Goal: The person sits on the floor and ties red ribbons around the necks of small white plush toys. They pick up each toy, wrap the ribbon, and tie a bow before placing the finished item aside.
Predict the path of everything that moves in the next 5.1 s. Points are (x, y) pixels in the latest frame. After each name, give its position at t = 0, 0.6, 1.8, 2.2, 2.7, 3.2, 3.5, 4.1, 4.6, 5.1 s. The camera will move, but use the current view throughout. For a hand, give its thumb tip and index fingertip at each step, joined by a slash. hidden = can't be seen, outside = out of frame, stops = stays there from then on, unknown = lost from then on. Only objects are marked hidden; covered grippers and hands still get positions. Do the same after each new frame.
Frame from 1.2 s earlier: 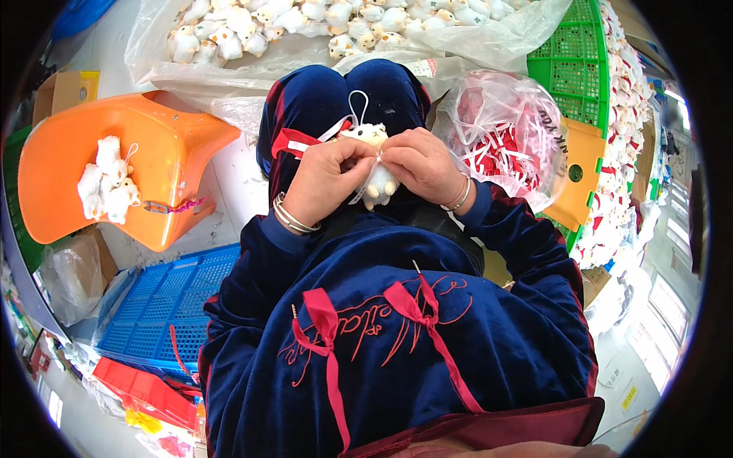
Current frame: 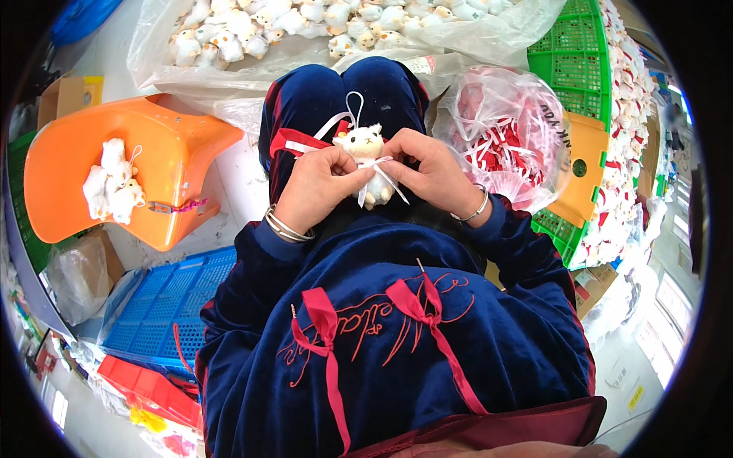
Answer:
small white plush toy: (369, 163) (372, 163) (349, 90) (345, 92) (340, 93) (341, 90) (341, 85) (346, 85) (349, 83) (349, 78)
red ribbon with white ties: (373, 165) (372, 168) (350, 98) (347, 98) (340, 101) (345, 96) (345, 91) (352, 91) stops
left hand: (369, 173)/(353, 179) (373, 190)/(354, 178) (342, 107)/(331, 106) (335, 102)/(334, 104) (330, 107)/(326, 107) (341, 100)/(342, 108) (331, 90)/(335, 99) (348, 93)/(343, 106) (353, 95)/(343, 107) (359, 93)/(324, 69)
right hand: (384, 167)/(386, 159) (389, 160)/(389, 163) (367, 92)/(364, 90) (361, 95)/(360, 93) (357, 94)/(356, 92) (359, 93)/(361, 93) (361, 86)/(361, 88) (367, 84)/(368, 92) (369, 93)/(372, 92) (373, 95)/(377, 94)

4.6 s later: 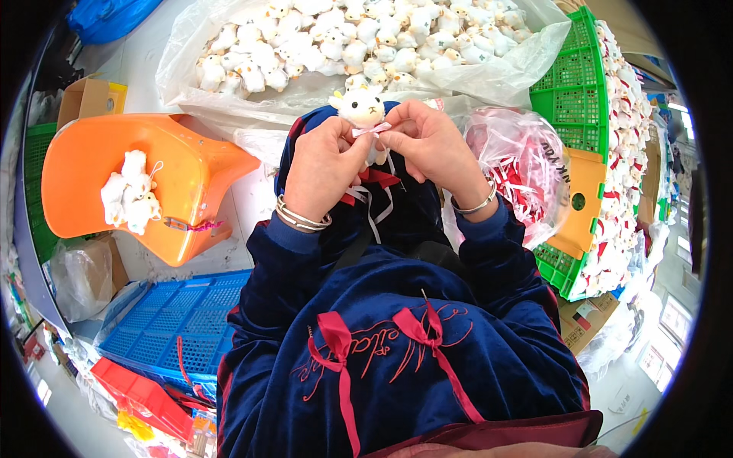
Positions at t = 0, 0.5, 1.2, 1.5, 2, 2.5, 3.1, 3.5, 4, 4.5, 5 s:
small white plush toy: (365, 125) (366, 120) (366, 123) (369, 125) (363, 124) (363, 118) (498, 110) hidden hidden hidden hidden
red ribbon with white ties: (370, 131) (368, 127) (371, 128) (370, 132) (368, 132) (363, 127) (497, 102) hidden hidden hidden hidden
red ribbon with white ties: (349, 196) (349, 196) (349, 196) (349, 196) (349, 196) (349, 196) (349, 196) (349, 196) (349, 196) (324, 184) (332, 176)
left hand: (369, 136)/(359, 146) (374, 134)/(343, 110) (361, 128)/(354, 136) (356, 132)/(356, 139) (363, 132)/(348, 141) (359, 148)/(339, 121) (351, 152)/(357, 112) (383, 220)/(414, 205) outside (56, 359)/(35, 341) (127, 197)/(105, 201)
right hand: (383, 135)/(386, 134) (386, 137)/(390, 135) (383, 119)/(385, 125) (386, 120)/(387, 135) (383, 121)/(380, 132) (389, 114)/(383, 118) (505, 122)/(493, 117) (499, 139)/(487, 131) (438, 133)/(431, 127) (364, 191)/(367, 145) (367, 182)/(370, 174)

